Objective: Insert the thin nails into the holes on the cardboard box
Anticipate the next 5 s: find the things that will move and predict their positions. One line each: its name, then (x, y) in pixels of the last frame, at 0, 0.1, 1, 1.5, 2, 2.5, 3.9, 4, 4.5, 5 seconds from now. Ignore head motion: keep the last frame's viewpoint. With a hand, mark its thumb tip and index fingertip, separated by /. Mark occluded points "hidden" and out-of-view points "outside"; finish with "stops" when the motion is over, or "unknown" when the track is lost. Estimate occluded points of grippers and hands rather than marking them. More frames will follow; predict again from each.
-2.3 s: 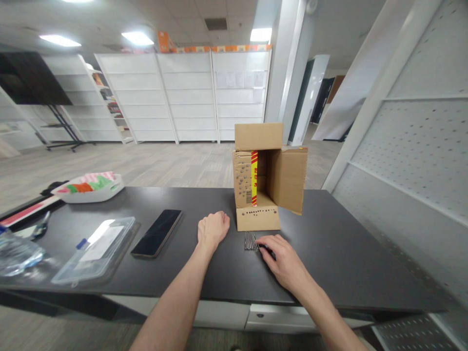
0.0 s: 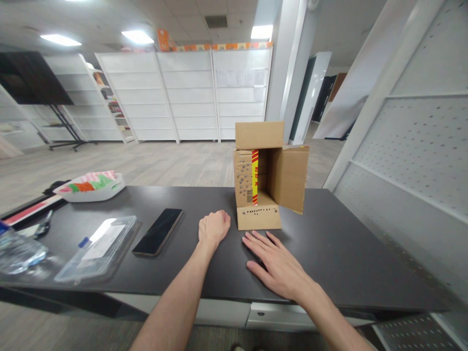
right hand: (251, 265)/(243, 240) (251, 265)/(243, 241) (252, 263)/(245, 242) (252, 262)/(245, 241) (255, 259)/(247, 239) (257, 254)/(251, 238) (263, 246)/(259, 241) stops

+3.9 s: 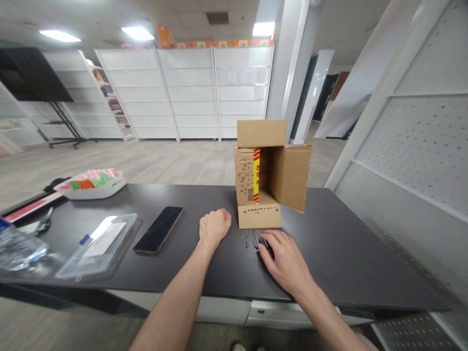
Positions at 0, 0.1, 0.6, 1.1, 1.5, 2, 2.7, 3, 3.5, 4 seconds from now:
right hand: (263, 245)/(260, 240) (264, 244)/(261, 240) (264, 245)/(261, 240) (264, 245)/(261, 240) (258, 251)/(252, 238) (248, 252)/(242, 234) (248, 249)/(241, 237) (248, 248)/(242, 239) (247, 244)/(241, 239) (249, 238)/(242, 238)

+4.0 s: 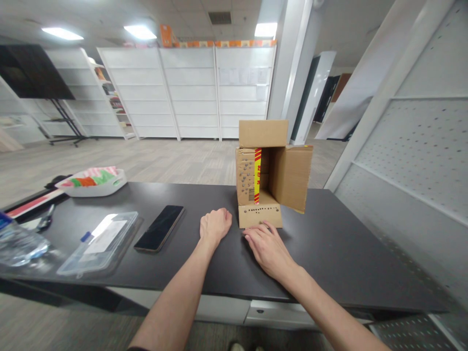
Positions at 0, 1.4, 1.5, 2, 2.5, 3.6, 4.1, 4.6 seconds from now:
right hand: (249, 238)/(243, 237) (262, 210)/(255, 208) (261, 212)/(254, 209) (256, 214)/(250, 210) (254, 214)/(249, 212) stops

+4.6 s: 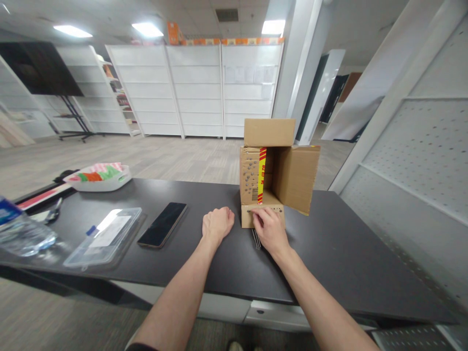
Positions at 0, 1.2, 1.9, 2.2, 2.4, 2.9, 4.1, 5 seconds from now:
thin metal nail: hidden hidden (244, 240) hidden hidden hidden (260, 211) (257, 211)
right hand: (256, 215)/(250, 212) (260, 232)/(252, 225) (255, 240)/(244, 234) (253, 243)/(247, 245) (253, 243)/(249, 245) (251, 238)/(249, 239) (264, 214)/(263, 212) (261, 214)/(258, 213)

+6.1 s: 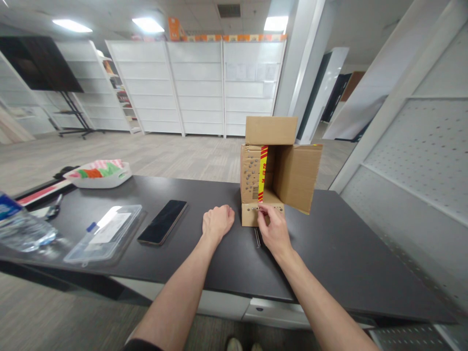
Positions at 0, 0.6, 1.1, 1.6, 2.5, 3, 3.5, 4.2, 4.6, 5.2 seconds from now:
right hand: (261, 214)/(257, 208) (261, 217)/(256, 203) (261, 217)/(256, 203) (261, 224)/(252, 212) (262, 232)/(248, 220) (263, 234)/(250, 229) (260, 236)/(252, 239) (257, 236)/(253, 236) (261, 222)/(262, 224) (266, 215)/(267, 213)

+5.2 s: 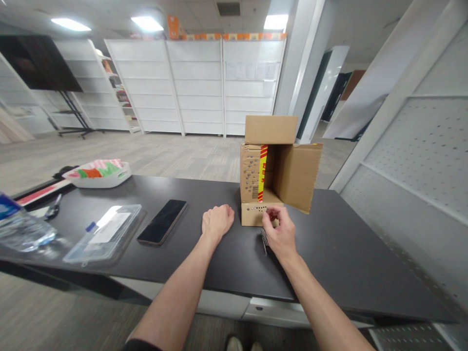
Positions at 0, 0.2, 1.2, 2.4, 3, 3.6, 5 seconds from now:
thin metal nail: hidden hidden hidden hidden hidden (253, 244) (267, 208)
right hand: (266, 214)/(266, 212) (266, 213)/(266, 212) (264, 211)/(261, 210) (267, 232)/(258, 227) (265, 236)/(256, 232) (262, 238)/(254, 241) (267, 212)/(269, 203)

